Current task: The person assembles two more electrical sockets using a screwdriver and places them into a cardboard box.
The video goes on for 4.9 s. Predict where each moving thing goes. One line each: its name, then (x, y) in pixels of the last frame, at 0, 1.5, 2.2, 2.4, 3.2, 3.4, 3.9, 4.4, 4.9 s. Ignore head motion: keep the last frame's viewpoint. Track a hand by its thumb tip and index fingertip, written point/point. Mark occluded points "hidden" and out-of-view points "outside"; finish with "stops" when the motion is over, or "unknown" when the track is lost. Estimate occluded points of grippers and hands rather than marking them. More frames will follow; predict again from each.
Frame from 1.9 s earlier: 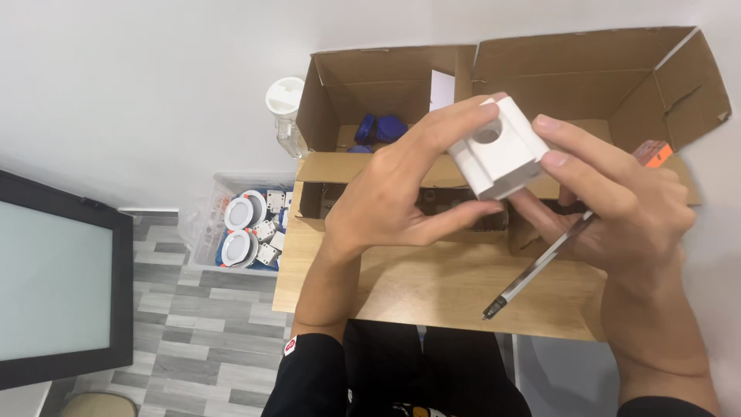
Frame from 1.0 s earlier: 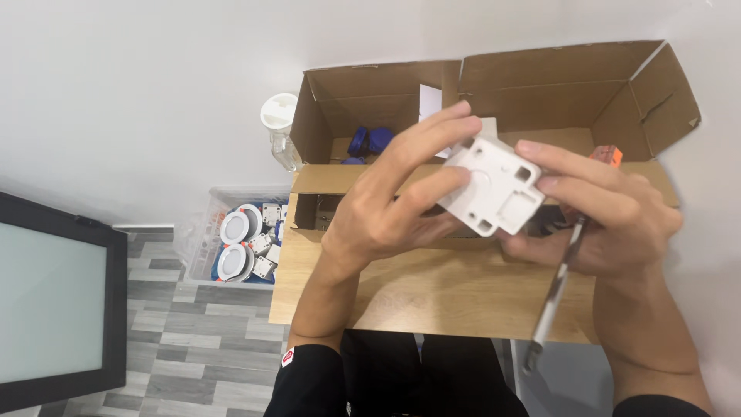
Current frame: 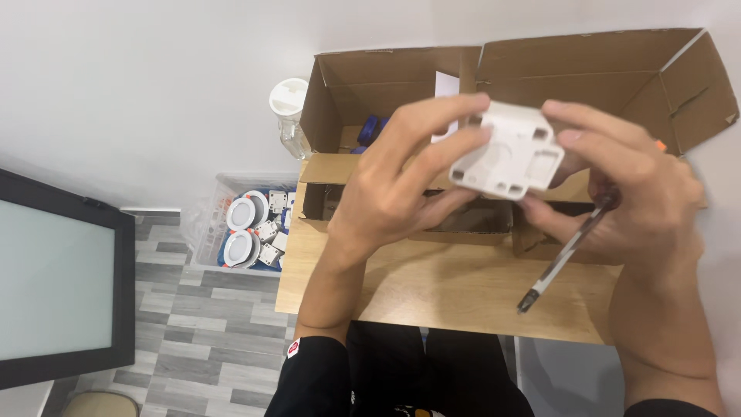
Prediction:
white socket housing: (507, 151) (537, 143) stops
orange-handled screwdriver: (596, 217) (692, 212) (513, 311) (534, 282) (566, 278) (564, 277) (571, 279) stops
white socket with blue cover: hidden hidden hidden hidden (229, 257) (238, 259) (423, 282) (439, 280) (440, 274)
left hand: (497, 176)/(481, 126) (416, 148)/(398, 121) (294, 250)/(284, 239) (305, 250)/(289, 244) (249, 261)/(216, 255) (252, 272)/(221, 263) (435, 289)/(429, 262) (437, 279)/(445, 261) (454, 286)/(432, 266)
right hand: (521, 180)/(571, 140) (648, 233)/(637, 120) (496, 317)/(486, 314) (523, 275)/(516, 281) (551, 269)/(548, 274) (545, 270)/(548, 268) (432, 312)/(443, 259) (436, 295)/(442, 262) (442, 290)/(445, 262)

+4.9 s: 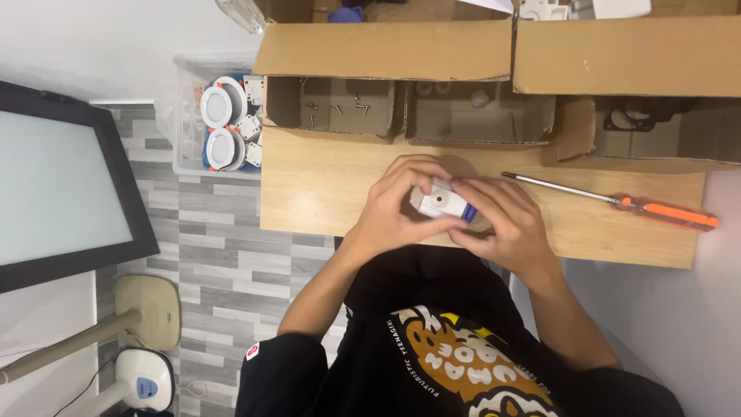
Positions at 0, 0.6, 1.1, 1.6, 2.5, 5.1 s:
small round white plug: (440, 199) (438, 200) hidden hidden hidden (400, 174)
left hand: (463, 220)/(437, 195) (460, 216)/(456, 192) (454, 213)/(458, 191) (446, 209)/(455, 201) (456, 211)/(449, 191) (404, 176)/(398, 181)

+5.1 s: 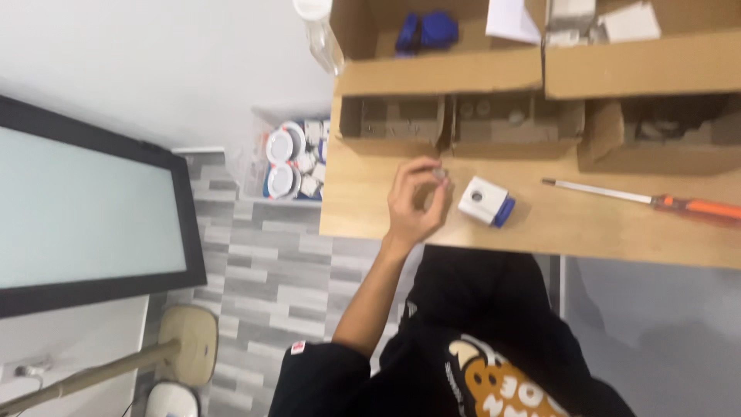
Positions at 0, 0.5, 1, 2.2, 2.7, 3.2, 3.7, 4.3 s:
orange-handled screwdriver: (652, 200) (652, 200) (652, 200) (652, 200) (641, 196) (633, 214) (633, 274) (604, 268)
small round white plug: (440, 174) (440, 164) (433, 155) (496, 124) (501, 124) (483, 103) stops
left hand: (443, 176)/(438, 179) (444, 173)/(438, 173) (442, 162)/(434, 149) (505, 130)/(506, 121) (502, 135)/(500, 127) (487, 210)/(483, 194) (489, 219)/(492, 193) (491, 224)/(491, 195)

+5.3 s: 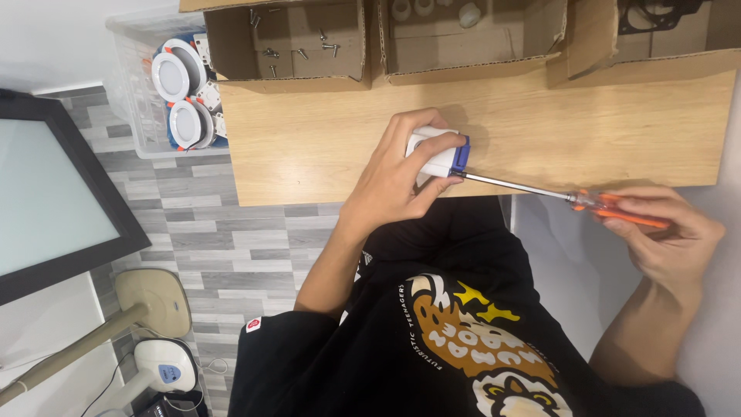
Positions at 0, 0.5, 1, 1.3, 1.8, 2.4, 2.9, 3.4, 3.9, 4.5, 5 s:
right hand: (602, 223)/(618, 204) (633, 200)/(620, 197) (646, 195)/(622, 191) (627, 202)/(631, 197) (626, 204)/(621, 196) (628, 204)/(622, 199) (642, 200)/(619, 200) (629, 225)/(631, 197) (615, 223)/(647, 197) (620, 227)/(646, 208) (633, 212)/(638, 203)

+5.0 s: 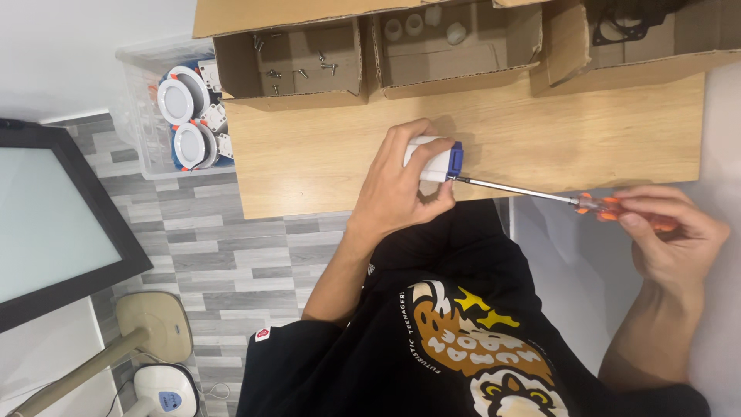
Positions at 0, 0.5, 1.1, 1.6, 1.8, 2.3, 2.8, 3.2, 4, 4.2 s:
orange-handled screwdriver: (575, 203) (587, 199) (594, 190) (596, 192) (587, 193) (569, 194) stops
left hand: (450, 178)/(448, 141) (455, 177)/(455, 172) (374, 123)/(367, 107) (457, 184)/(446, 142) (445, 175)/(443, 154) (442, 173)/(451, 155) (457, 179)/(450, 157) stops
right hand: (621, 209)/(625, 201) (640, 220)/(648, 207) (644, 221)/(656, 203) (672, 208)/(674, 196) (663, 206)/(665, 196) (639, 205)/(641, 196) (635, 202)/(627, 194) (607, 219)/(618, 198) (602, 218)/(613, 200) (609, 222)/(618, 200)

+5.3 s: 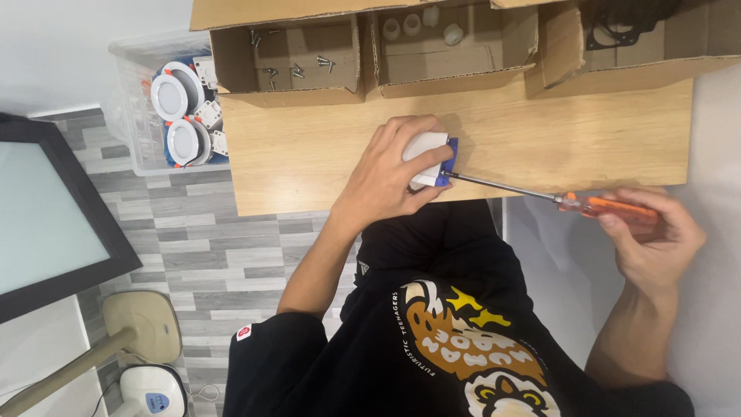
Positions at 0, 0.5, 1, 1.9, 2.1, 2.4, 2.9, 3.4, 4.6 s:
orange-handled screwdriver: (557, 200) (556, 202) (554, 203) (561, 199) (563, 199) (560, 201) (568, 199) (578, 193) (579, 190)
small metal screw: (443, 174) (443, 174) (442, 174) (444, 172) (442, 173) (442, 174) (443, 172) (395, 128) (309, 63)
left hand: (452, 182)/(448, 153) (452, 183)/(448, 154) (455, 188)/(448, 155) (439, 177)/(445, 155) (440, 176)/(445, 155) (439, 177)/(445, 156) (448, 173)/(447, 156) (391, 132)/(393, 132) (459, 181)/(441, 147)
right hand: (603, 213)/(624, 193) (612, 203)/(609, 195) (604, 213)/(599, 193) (602, 207)/(610, 195) (595, 223)/(623, 207) (622, 197)/(605, 195) (602, 221)/(617, 214) (614, 220)/(626, 215) (648, 206)/(653, 196)

